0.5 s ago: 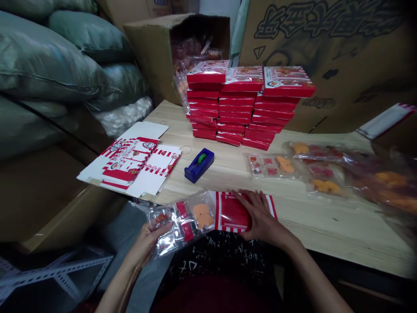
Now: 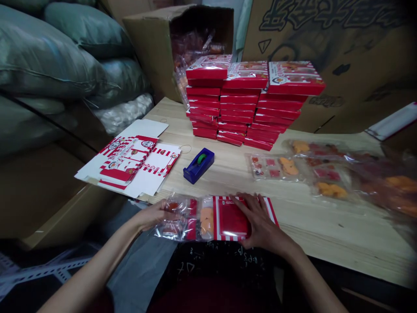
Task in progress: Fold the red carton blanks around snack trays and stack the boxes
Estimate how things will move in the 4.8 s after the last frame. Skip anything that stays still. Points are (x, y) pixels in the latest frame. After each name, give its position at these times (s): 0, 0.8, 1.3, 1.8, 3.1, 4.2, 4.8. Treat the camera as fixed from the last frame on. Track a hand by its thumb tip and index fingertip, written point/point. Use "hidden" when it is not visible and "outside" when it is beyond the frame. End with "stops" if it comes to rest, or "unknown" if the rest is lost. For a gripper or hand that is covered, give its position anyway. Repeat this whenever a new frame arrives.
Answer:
red striped snack carton: (242, 217) (244, 222) (257, 219) (238, 263) (231, 268) (231, 270) (234, 268)
clear wrapped snack tray: (186, 218) (218, 207) (254, 201) (241, 238) (234, 241) hidden hidden
left hand: (181, 220)/(184, 211) (205, 204)/(210, 197) (240, 229)/(236, 196) (230, 237)/(233, 226) (221, 235)/(227, 225) (226, 235)/(234, 232) (232, 237)/(241, 231)
right hand: (244, 235)/(231, 196) (235, 239)/(252, 203) (236, 236)/(299, 216) unknown

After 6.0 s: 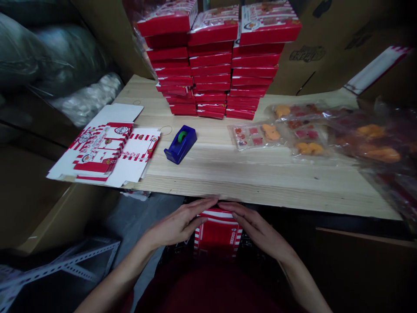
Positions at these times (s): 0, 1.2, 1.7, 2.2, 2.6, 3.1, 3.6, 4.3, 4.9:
red striped snack carton: (218, 233) (210, 198) (214, 208) (219, 219) (217, 224) (218, 231) (222, 227) (247, 170) (243, 180)
right hand: (233, 216)/(220, 205) (221, 212)/(218, 200) unknown

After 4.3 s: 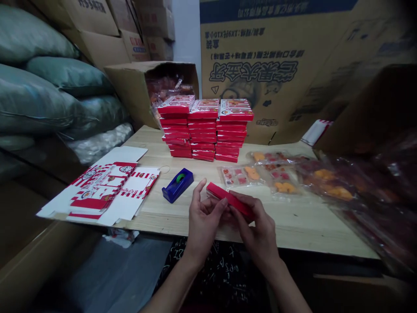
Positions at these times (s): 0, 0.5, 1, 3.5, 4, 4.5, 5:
red striped snack carton: (229, 205) (227, 214) (231, 207) (204, 103) stops
red striped snack carton: (101, 188) (101, 188) (101, 188) (101, 188) (99, 188) (129, 186) (205, 249)
left hand: (229, 199)/(205, 179) (210, 205)/(209, 197) (214, 220)/(210, 200) (164, 132)/(159, 123) (125, 192)/(114, 187) (109, 206)/(119, 203) (197, 225)/(195, 213)
right hand: (238, 209)/(234, 196) (232, 222)/(224, 210) (231, 246)/(223, 232) unknown

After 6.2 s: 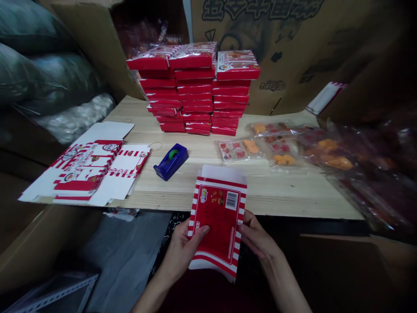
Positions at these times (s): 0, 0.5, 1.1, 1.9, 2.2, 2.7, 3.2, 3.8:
red striped snack carton: (217, 222) (212, 232) (214, 243) (220, 246) (220, 244) (221, 246) (222, 251) (222, 246)
left hand: (207, 228)/(209, 227) (192, 207)/(189, 193) (194, 208)/(197, 207) (206, 207)/(211, 197) (207, 208)/(214, 202) (209, 207)/(217, 200) (211, 217)/(221, 212) (216, 207)/(221, 206)
right hand: (236, 225)/(225, 206) (231, 231)/(222, 219) (234, 215)/(232, 203) (237, 209)/(230, 199) (236, 210)/(233, 207) (228, 206)/(221, 198) (238, 218)/(230, 215) (233, 210)/(225, 206)

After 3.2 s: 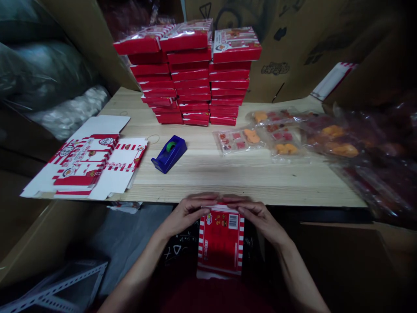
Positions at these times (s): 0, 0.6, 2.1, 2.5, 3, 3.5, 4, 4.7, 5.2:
red striped snack carton: (220, 241) (220, 237) (221, 242) (220, 244) (220, 239) (236, 205) (238, 236) (253, 273) (209, 207)
left hand: (209, 208)/(220, 203) (214, 198)/(220, 197) (207, 217)/(214, 211) (163, 159)/(159, 158) (158, 157)/(158, 161) (155, 169)/(156, 171) (242, 250)/(197, 173) (237, 231)/(225, 212) (169, 162)/(155, 148)
right hand: (237, 209)/(229, 206) (232, 200)/(224, 197) (231, 217)/(225, 211) (230, 217)/(224, 208) (230, 216)/(225, 207) (265, 198)/(265, 181) (254, 256)/(255, 265) (295, 275)/(273, 240) (244, 188)/(240, 177)

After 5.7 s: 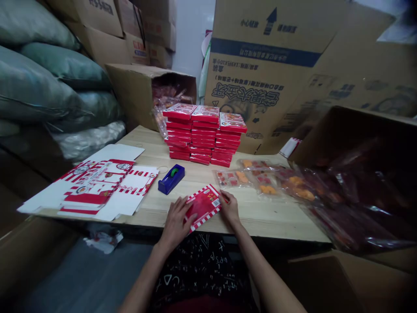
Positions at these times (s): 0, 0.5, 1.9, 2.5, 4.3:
red striped snack carton: (201, 207) (202, 195) (199, 204) (211, 206) (215, 211)
clear wrapped snack tray: (233, 178) (233, 174) (140, 229) (162, 224) (177, 211)
left hand: (192, 212)/(193, 201) (199, 200)/(198, 188) (135, 231)/(126, 226) (156, 225)/(157, 221) (177, 202)/(174, 203)
right hand: (221, 195)/(220, 191) (231, 183)/(225, 180) (201, 218)/(183, 193) (208, 223)/(194, 193) (208, 228)/(196, 197)

